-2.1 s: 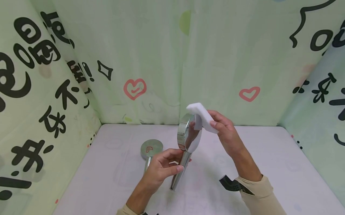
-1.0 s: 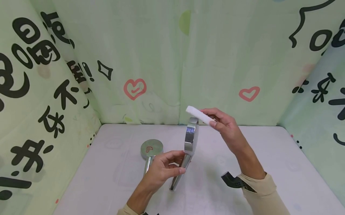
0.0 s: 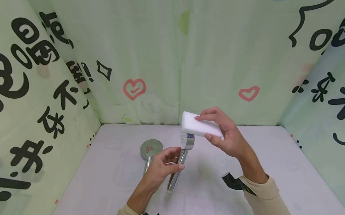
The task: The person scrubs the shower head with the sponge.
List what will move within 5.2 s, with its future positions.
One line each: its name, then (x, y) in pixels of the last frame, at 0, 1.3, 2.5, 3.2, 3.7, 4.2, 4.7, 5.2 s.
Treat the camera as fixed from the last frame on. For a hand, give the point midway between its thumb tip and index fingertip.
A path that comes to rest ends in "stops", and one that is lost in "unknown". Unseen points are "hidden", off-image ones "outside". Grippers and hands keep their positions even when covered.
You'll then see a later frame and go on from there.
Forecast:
chrome shower head: (187, 145) (190, 148) (171, 133) (169, 133) (170, 133) (173, 135) (171, 132) (172, 130)
white sponge: (199, 125) hidden (189, 127) (189, 128) (192, 124) (198, 118) (192, 124) (192, 125)
left hand: (188, 156) (191, 162) (178, 145) (179, 146) (176, 144) (180, 149) (180, 146) (181, 144)

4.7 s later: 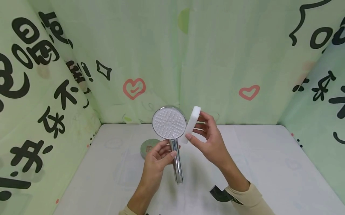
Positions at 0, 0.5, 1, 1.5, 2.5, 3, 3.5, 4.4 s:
chrome shower head: (171, 131) (171, 129) (172, 130) (172, 132) (172, 134) (174, 118) (178, 141) (179, 137)
white sponge: (192, 124) (192, 125) (194, 124) (195, 119) (186, 125) (181, 132) (183, 128) (186, 123)
right hand: (196, 124) (195, 125) (197, 124) (200, 120) (195, 127) (190, 133) (192, 130) (195, 125)

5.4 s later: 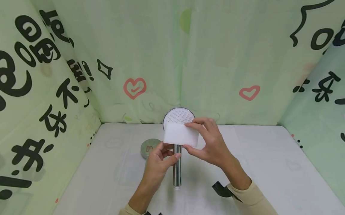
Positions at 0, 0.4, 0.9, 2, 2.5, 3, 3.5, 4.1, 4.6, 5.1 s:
chrome shower head: (178, 119) (180, 142) (182, 137) (178, 120) (180, 119) (180, 140) (180, 136) (177, 134) (176, 136) (174, 119)
white sponge: (181, 134) (184, 128) (190, 118) (183, 135) (182, 133) (184, 125) (188, 118) (189, 122) (186, 128) (182, 135)
right hand: (190, 134) (193, 129) (200, 119) (192, 135) (191, 133) (194, 127) (198, 120) (199, 125) (195, 130) (192, 138)

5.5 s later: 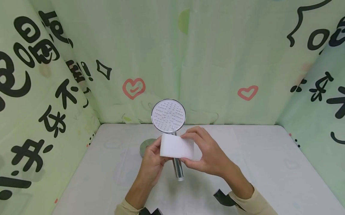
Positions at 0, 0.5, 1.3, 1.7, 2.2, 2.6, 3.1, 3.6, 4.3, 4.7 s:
white sponge: (177, 146) (177, 155) (178, 144) (179, 141) (180, 141) (181, 146) (179, 156) (179, 155) (178, 144) (178, 143)
right hand: (186, 147) (185, 158) (185, 150) (186, 145) (188, 144) (188, 148) (186, 157) (187, 158) (186, 148) (185, 148)

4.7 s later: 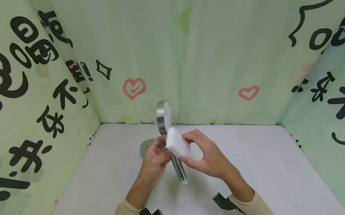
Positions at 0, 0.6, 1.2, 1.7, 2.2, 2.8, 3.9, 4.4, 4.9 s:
chrome shower head: (164, 124) (165, 124) (166, 123) (169, 123) (170, 123) (176, 123) (162, 121) (163, 121) (166, 122)
white sponge: (178, 143) (179, 156) (179, 155) (179, 148) (181, 144) (182, 143) (182, 159) (181, 162) (180, 153)
left hand: (177, 141) (172, 138) (173, 138) (175, 140) (178, 141) (180, 142) (172, 138) (171, 137) (174, 140)
right hand: (185, 149) (186, 161) (186, 159) (186, 154) (187, 150) (188, 148) (188, 161) (188, 162) (188, 152)

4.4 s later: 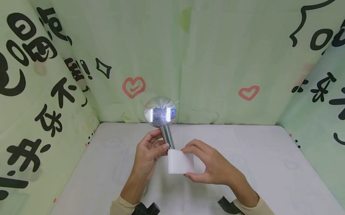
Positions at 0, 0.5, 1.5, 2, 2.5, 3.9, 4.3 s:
chrome shower head: (162, 120) (166, 122) (167, 122) (163, 120) (161, 119) (163, 114) (165, 111)
white sponge: (181, 162) (180, 153) (178, 154) (178, 167) (180, 169) (186, 152) (188, 150)
left hand: (171, 137) (174, 140) (174, 141) (172, 137) (170, 137) (171, 132) (172, 130)
right hand: (188, 162) (188, 152) (188, 153) (188, 162) (190, 164) (191, 150) (192, 149)

